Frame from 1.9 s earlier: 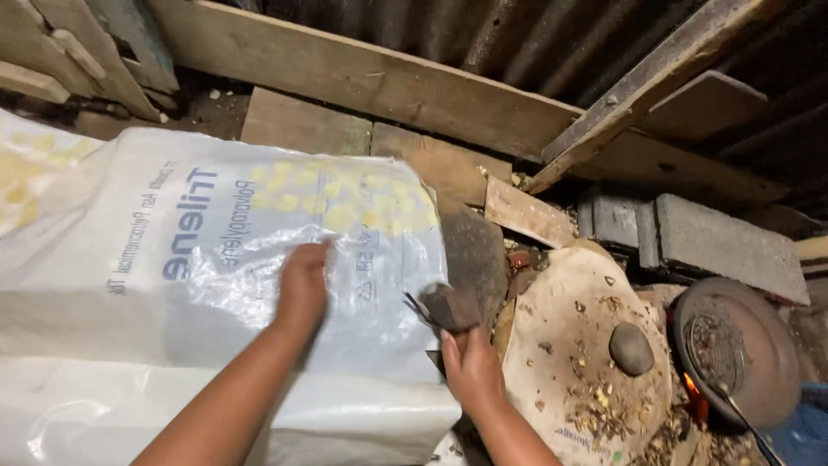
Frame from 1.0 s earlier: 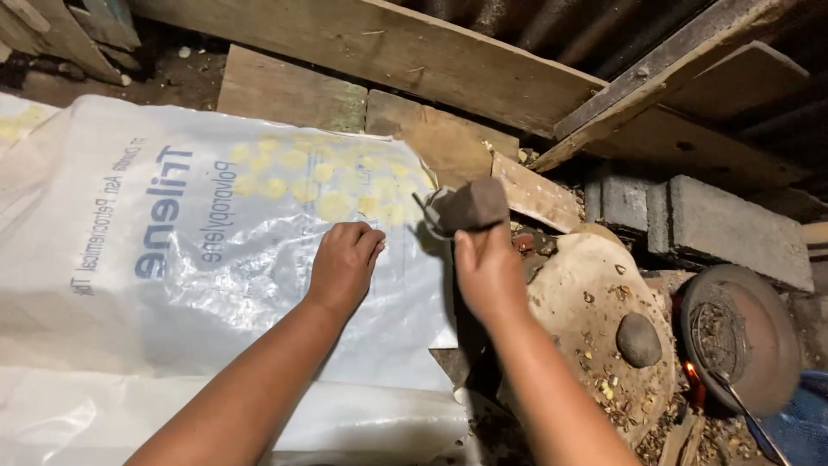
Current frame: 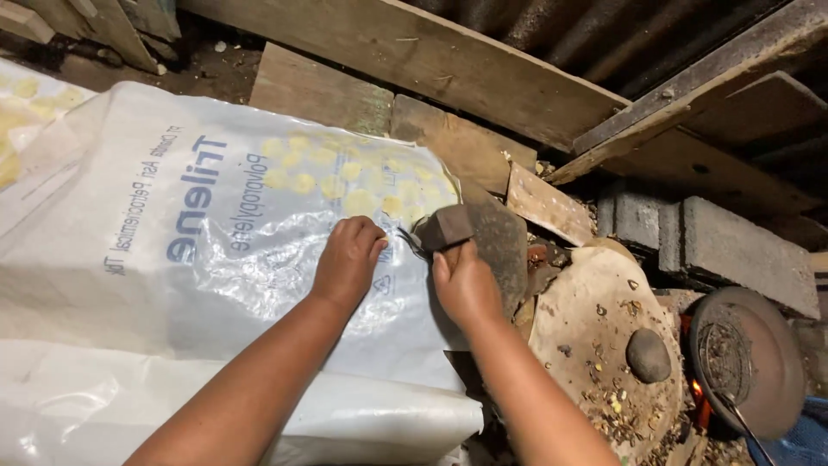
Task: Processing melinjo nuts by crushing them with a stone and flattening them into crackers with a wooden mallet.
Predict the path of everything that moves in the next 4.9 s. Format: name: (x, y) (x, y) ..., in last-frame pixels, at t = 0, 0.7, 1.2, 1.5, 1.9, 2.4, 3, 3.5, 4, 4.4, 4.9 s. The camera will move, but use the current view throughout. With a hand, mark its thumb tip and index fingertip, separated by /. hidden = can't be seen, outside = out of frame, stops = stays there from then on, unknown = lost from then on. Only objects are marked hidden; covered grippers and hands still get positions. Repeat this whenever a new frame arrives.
square-headed mallet with wooden handle: (445, 233) (423, 223) (423, 220) (520, 153) (399, 217) (394, 191) (457, 149) (392, 202) (348, 206) (348, 213) (384, 109)
left hand: (386, 244)/(382, 237) (357, 236)/(348, 233) (353, 245)/(349, 238) (370, 240)/(362, 231) (327, 238)/(320, 239) (323, 246)/(319, 236) (332, 247)/(329, 240) (306, 231)/(309, 207) (283, 251)/(283, 236) (276, 250)/(288, 238) (282, 230)/(260, 178)
right hand: (438, 260)/(464, 254) (413, 255)/(438, 257) (411, 252)/(434, 252) (457, 212)/(472, 216) (385, 248)/(410, 247) (384, 215)/(407, 221) (398, 200)/(401, 227) (370, 230)/(384, 246) (333, 240)/(361, 233) (336, 244)/(364, 228) (330, 176)/(343, 164)

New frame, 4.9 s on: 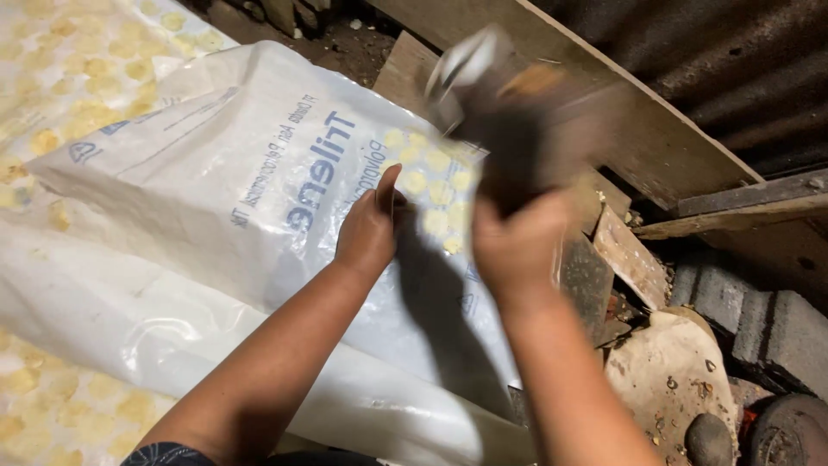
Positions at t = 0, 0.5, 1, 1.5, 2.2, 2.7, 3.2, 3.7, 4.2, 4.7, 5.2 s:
square-headed mallet with wooden handle: (530, 129) (458, 148) (440, 146) (433, 163) (483, 320) (493, 317) stops
left hand: (391, 214)/(394, 162) (361, 217)/(366, 192) (360, 214)/(364, 188) (357, 209)/(360, 184) (392, 215)/(370, 172) (323, 192)/(326, 189) (399, 436)/(394, 385) outside outside outside outside
right hand: (490, 185)/(501, 177) (441, 186)/(472, 186) (429, 184)/(458, 181) (423, 199)/(445, 200) (480, 357)/(504, 348) outside outside outside outside outside outside

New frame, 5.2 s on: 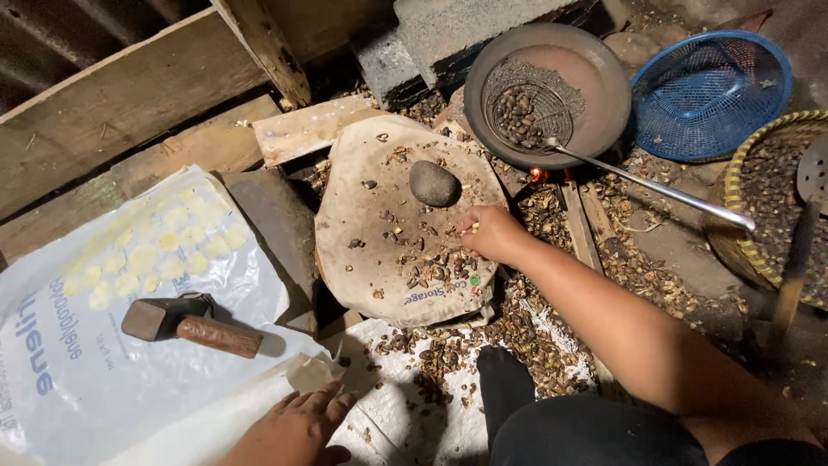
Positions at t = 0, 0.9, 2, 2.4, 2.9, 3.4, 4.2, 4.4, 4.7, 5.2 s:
square-headed mallet with wooden handle: (185, 326) (185, 326) (185, 326) (185, 326) (185, 326) (185, 326) (185, 326) (185, 326) (185, 326) (156, 324)
flat split firewood stick: (580, 229) (580, 229) (598, 237) (601, 234) (600, 262) (604, 287) (575, 228) (560, 227) stops
handful of pale peeled melinjo kernels: (472, 228) (446, 290) (475, 331) (475, 331) (476, 330) (472, 325) hidden hidden hidden hidden
left hand: (342, 451)/(346, 393) (440, 267)/(456, 267) (466, 299)/(479, 317) (474, 309)/(483, 293) (477, 319)/(494, 320) (476, 305)/(494, 316) (462, 300)/(472, 318) (426, 289)/(443, 293) (98, 252)/(123, 244) (96, 348)/(99, 343)
right hand: (467, 244)/(462, 233) (480, 270)/(458, 253) (626, 274)/(629, 270) (628, 266)/(627, 263) (637, 314)/(637, 306) (646, 342)/(650, 335) (603, 266)/(610, 256) (574, 266)/(570, 242) (414, 383)/(427, 381) (153, 354)/(176, 324)

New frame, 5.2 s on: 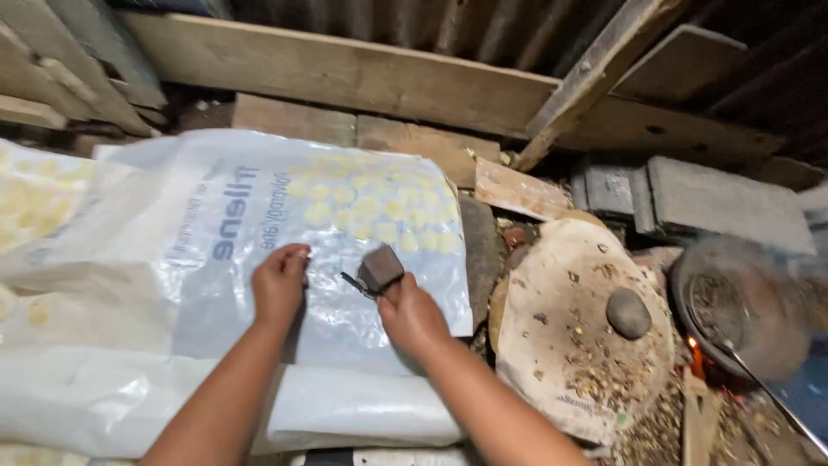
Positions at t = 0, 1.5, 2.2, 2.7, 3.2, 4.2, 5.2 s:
square-headed mallet with wooden handle: (382, 273) (524, 192) (483, 218) (458, 234) (461, 234) (440, 237) (432, 242)
left hand: (303, 251)/(304, 247) (429, 252)/(427, 218) (395, 254)/(391, 241) (369, 269)/(374, 260) (403, 251)/(397, 217) (383, 263)/(384, 239) (371, 258)/(375, 235)
right hand: (381, 300)/(399, 286) (495, 221)/(493, 234) (460, 243)/(481, 255) (448, 257)/(470, 260) (439, 255)/(458, 263) (435, 256)/(463, 253) (487, 273)/(502, 278)

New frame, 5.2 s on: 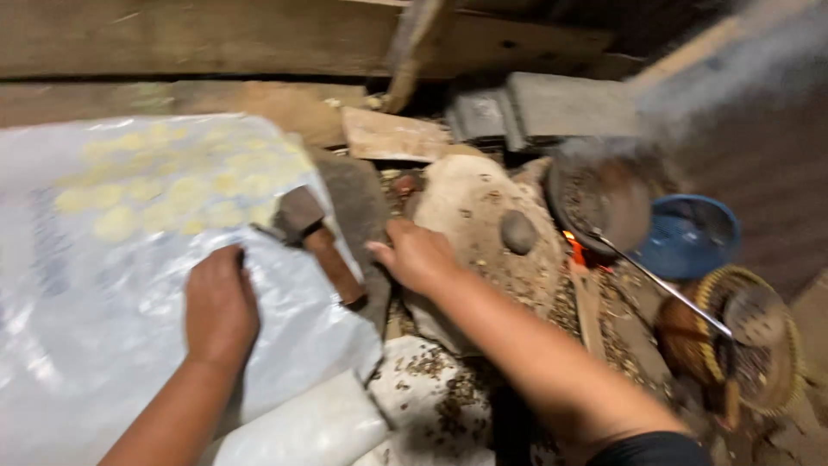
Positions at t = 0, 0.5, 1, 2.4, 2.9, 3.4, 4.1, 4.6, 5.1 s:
wire strainer with long metal handle: (585, 202) (599, 200) (673, 216) (705, 198) (683, 178) (711, 225) (729, 243) stops
perforated metal skimmer with wooden handle: (754, 316) (754, 316) (754, 316) (600, 189) (604, 189) (607, 181) (807, 338) (737, 334) (701, 337)
right hand: (380, 251)/(398, 250) (671, 288)/(678, 284) (675, 295)/(653, 298) (709, 311)/(701, 288) (722, 315)/(710, 301) (708, 324)/(703, 298) outside (782, 433)/(786, 432) (763, 434)/(750, 429)

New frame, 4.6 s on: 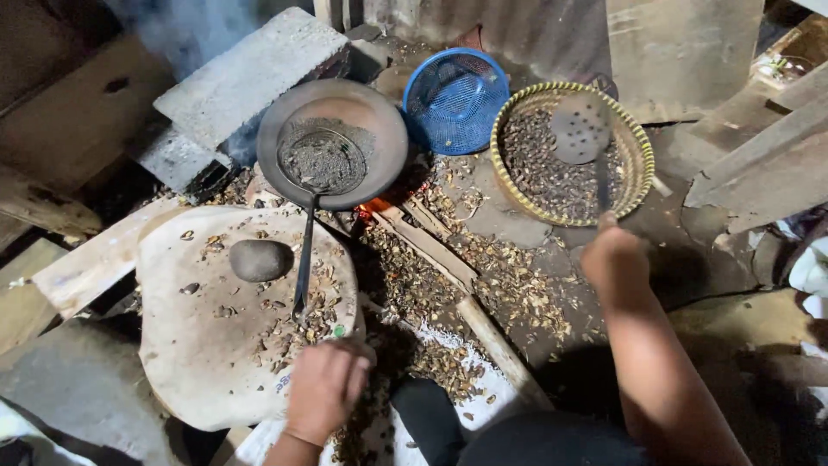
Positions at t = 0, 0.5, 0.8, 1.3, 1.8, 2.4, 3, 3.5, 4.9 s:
wire strainer with long metal handle: (323, 162) (323, 162) (323, 162) (340, 142) (327, 141) (310, 103) (294, 90) (288, 98) (341, 138)
perforated metal skimmer with wooden handle: (581, 127) (561, 152) (571, 155) (581, 144) (563, 139) (418, 90) (331, 153) (331, 100) (567, 129)
left hand: (363, 357)/(353, 349) (285, 334)/(270, 341) (268, 321)/(262, 330) (314, 254)/(338, 257) (308, 257)/(330, 256) (282, 256)/(313, 250) (259, 260)/(300, 252) (252, 270)/(298, 262) (279, 314)/(262, 302)
right hand: (605, 231)/(615, 223) (594, 243)/(590, 241) (624, 248)/(618, 254) (632, 246)/(622, 247) (629, 241)/(622, 243) (508, 198)/(495, 188) (431, 204)/(416, 197) (441, 210)/(427, 176) (433, 236)/(420, 215)

